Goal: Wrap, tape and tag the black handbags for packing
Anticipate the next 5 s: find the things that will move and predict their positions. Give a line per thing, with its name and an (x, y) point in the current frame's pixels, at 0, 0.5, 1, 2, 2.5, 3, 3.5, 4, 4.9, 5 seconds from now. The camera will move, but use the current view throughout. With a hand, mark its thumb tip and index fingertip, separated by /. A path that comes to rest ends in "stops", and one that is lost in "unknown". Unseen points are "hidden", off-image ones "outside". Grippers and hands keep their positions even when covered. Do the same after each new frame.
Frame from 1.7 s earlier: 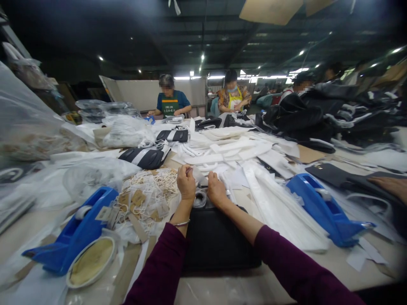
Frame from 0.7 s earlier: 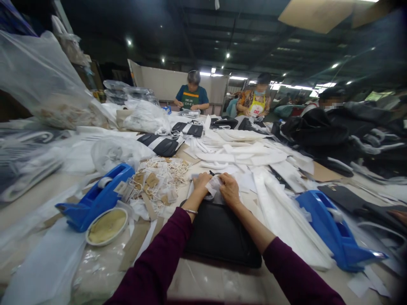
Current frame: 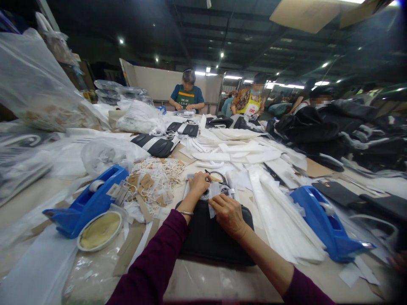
white tissue paper strip: (214, 197) (214, 202) (214, 201) (215, 220) outside outside outside (209, 259) (212, 230) (212, 230)
left hand: (207, 183)/(211, 181) (207, 183)/(211, 182) (209, 179)/(211, 177) (212, 218)/(223, 211) (215, 224)/(224, 213) (212, 231)/(222, 219) (213, 231)/(221, 218) (210, 231)/(220, 219) (204, 222)/(210, 222) (207, 224)/(215, 218)
right hand: (215, 204)/(210, 205) (212, 213)/(208, 212) (213, 227)/(205, 216) (239, 264)/(223, 254) outside/(229, 295) outside outside (205, 261)/(193, 261) (215, 199)/(214, 202) (215, 200)/(213, 202)

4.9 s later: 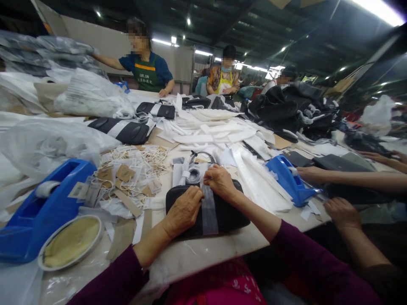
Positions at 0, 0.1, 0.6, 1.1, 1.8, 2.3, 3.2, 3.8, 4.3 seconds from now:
left hand: (200, 203)/(206, 201) (204, 204)/(210, 197) (206, 205)/(213, 195) (208, 205)/(216, 191) (204, 206)/(214, 192) (208, 207)/(216, 193) (209, 207)/(213, 195) (209, 206)/(216, 194) (210, 206)/(217, 195)
right hand: (206, 180)/(206, 182) (206, 180)/(205, 183) (206, 175)/(204, 174) (308, 164)/(302, 163) (327, 181)/(321, 176) (332, 204)/(328, 205) (201, 177)/(207, 179) (207, 178)/(201, 173) (198, 179)/(197, 173)

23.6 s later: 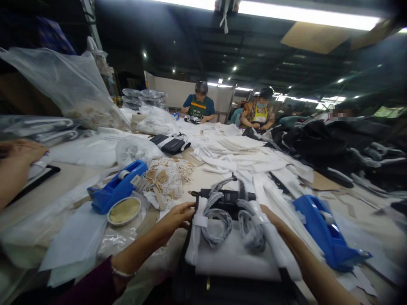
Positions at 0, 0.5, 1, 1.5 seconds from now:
black handbag with white foam padding: (229, 250) (228, 235) (225, 231) (225, 231)
left hand: (198, 211)/(201, 205) (200, 202)/(201, 202) (194, 197)/(195, 193) (197, 204)/(200, 199)

